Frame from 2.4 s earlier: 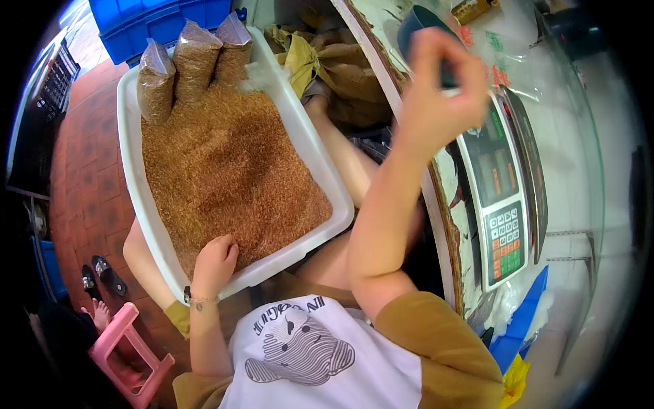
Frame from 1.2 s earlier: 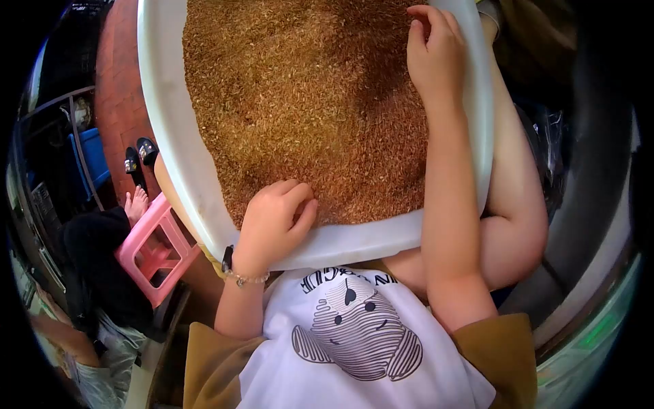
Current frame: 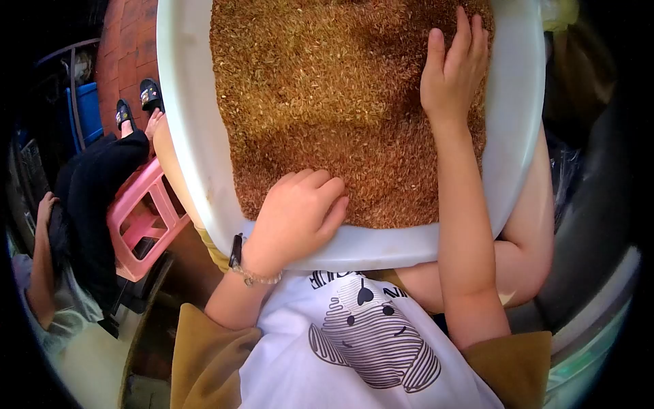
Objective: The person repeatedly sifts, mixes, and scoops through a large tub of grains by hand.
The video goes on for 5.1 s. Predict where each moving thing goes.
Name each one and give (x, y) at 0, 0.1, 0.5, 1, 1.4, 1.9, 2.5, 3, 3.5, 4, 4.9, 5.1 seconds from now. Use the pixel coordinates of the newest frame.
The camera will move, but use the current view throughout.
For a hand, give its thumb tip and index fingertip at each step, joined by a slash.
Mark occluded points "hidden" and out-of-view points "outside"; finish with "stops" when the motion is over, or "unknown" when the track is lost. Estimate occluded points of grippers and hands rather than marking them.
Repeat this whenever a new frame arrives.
brown grains: (342, 112) (342, 111) (328, 109) (348, 100) (349, 94) (365, 83) (365, 81) (361, 72) (360, 117) (350, 128) (360, 112) (361, 109)
left hand: (343, 201)/(332, 199) (344, 202)/(334, 200) (340, 205)/(331, 199) (336, 209)/(328, 200) (341, 211)/(343, 187) (352, 235)/(362, 213) (357, 208)/(356, 171) (378, 187)/(376, 174) (291, 214)/(282, 183) (329, 240)/(262, 162) (332, 74)/outside (335, 43)/outside
right hand: (433, 35)/(459, 11) (430, 41)/(462, 18) (375, 50)/(410, 8) (244, 111)/(240, 50) (232, 182)/(220, 120) (265, 192)/(309, 184) (307, 164)/(312, 154) (418, 90)/(427, 80) (463, 100)/(482, 69) (401, 226)/(468, 152) (377, 85)/(442, 23) (364, 58)/outside

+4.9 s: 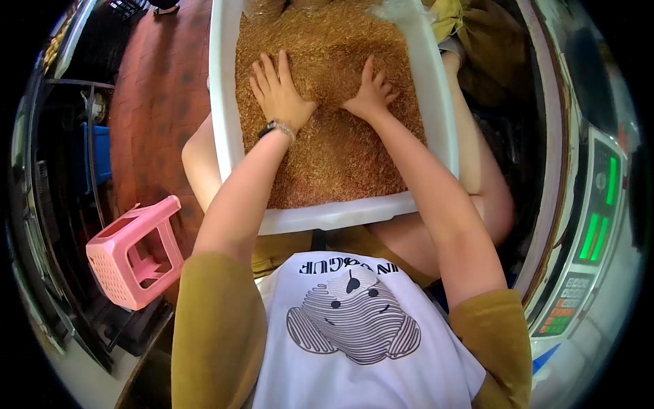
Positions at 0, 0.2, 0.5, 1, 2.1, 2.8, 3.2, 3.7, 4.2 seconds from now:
brown grains: (327, 107) (329, 110) (324, 130) hidden (320, 96) (328, 113) (328, 105) (327, 95) (329, 110)
left hand: (311, 98)/(285, 51) (311, 81)/(311, 40) (318, 50)/(309, 41) unknown
right hand: (340, 105)/(370, 56) (329, 90)/(346, 40) (327, 60)/(343, 44) unknown

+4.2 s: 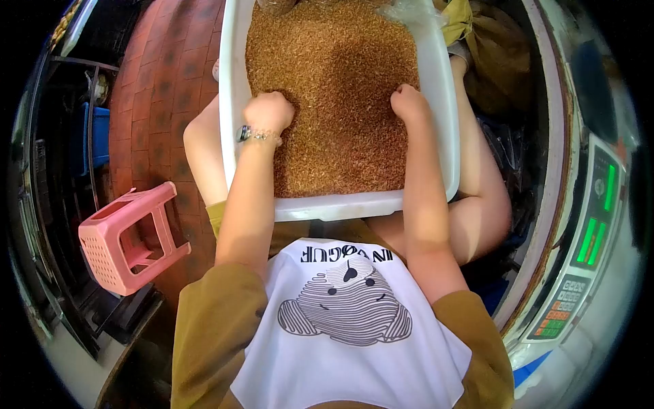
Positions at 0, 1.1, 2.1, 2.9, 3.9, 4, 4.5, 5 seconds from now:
brown grains: (335, 102) (343, 87) (333, 103) (336, 98) (337, 95) (336, 99) (334, 103) (337, 73)
left hand: (282, 101)/(275, 103) (294, 59)/(312, 53) (292, 121)/(282, 122) (302, 104)/(316, 110) (288, 112)/(275, 117) (289, 119)/(277, 124) (301, 112)/(318, 119) (298, 51)/(314, 45)
right hand: (397, 90)/(401, 86) (390, 60)/(364, 54) (396, 107)/(398, 108) (366, 97)/(354, 111) (402, 103)/(403, 102) (400, 108)/(402, 108) (365, 106)/(356, 113) (378, 56)/(362, 52)

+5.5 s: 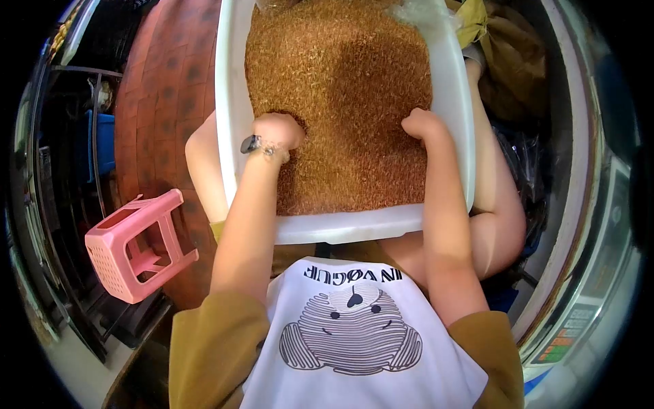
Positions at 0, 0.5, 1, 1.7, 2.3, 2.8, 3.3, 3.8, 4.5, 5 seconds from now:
brown grains: (342, 107) (341, 114) (341, 101) (338, 93) (340, 106) (337, 111) (337, 106) (337, 103) (342, 94) (340, 89)
left hand: (291, 135)/(281, 140) (299, 132)/(291, 142) (287, 84)/(322, 84) (329, 178)/(312, 178) (340, 200)/(333, 204) (334, 207)/(325, 198) (354, 172)/(347, 191) (347, 125)/(362, 164) (325, 116)/(353, 127) (328, 115)/(357, 133)
right hand: (410, 122)/(413, 122) (383, 121)/(372, 132) (373, 79)/(347, 78) (382, 160)/(377, 156) (341, 211)/(340, 209) (344, 200)/(347, 194) (345, 176)/(340, 188) (349, 130)/(331, 159) (370, 121)/(343, 128) (371, 117)/(345, 132)

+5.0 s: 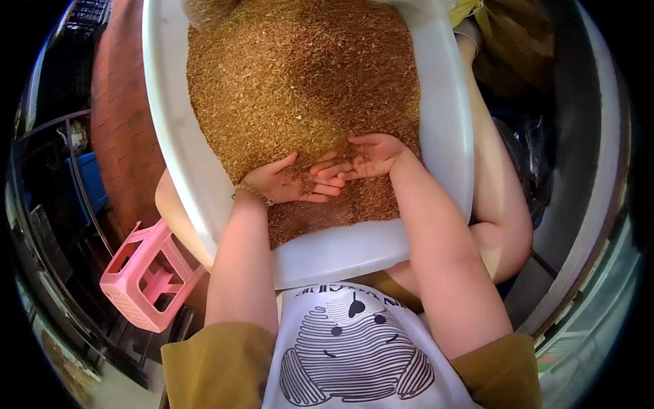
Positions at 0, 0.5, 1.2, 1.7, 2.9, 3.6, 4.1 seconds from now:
brown grains: (307, 102) (311, 117) (316, 140) (314, 153) (283, 127) (283, 127) (305, 162)
left hand: (296, 147)/(335, 157) (298, 148)/(336, 161) (326, 162)/(317, 153) (336, 218)/(316, 224) (347, 162)/(330, 152) (369, 182)/(359, 167) (241, 167)/(244, 162)
right hand: (348, 131)/(321, 153) (340, 136)/(323, 154) (330, 124)/(335, 115) (289, 152)/(277, 149) (326, 110)/(336, 119) (315, 140)/(320, 128) (395, 116)/(398, 114)

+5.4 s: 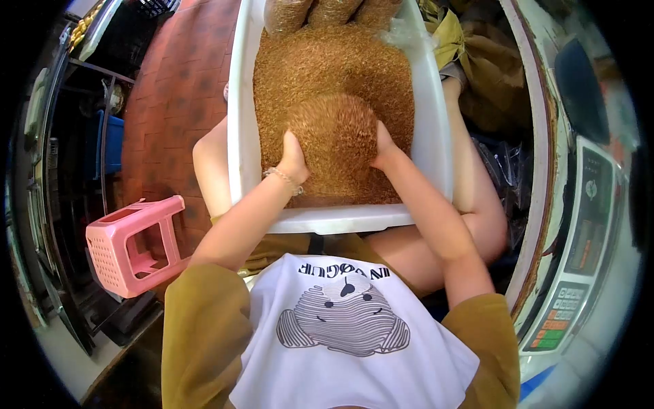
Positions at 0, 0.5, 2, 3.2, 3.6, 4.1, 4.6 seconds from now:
left hand: (300, 120)/(327, 120) (293, 92)/(301, 90) (318, 135)/(337, 138) (292, 175)/(292, 169) (319, 158)/(329, 169) (312, 93)/(335, 90) (284, 141)/(277, 136)
right hand: (361, 113)/(342, 118) (370, 81)/(357, 76) (349, 129)/(333, 131) (369, 161)/(367, 168) (343, 153)/(341, 164) (359, 97)/(345, 95) (397, 125)/(399, 123)

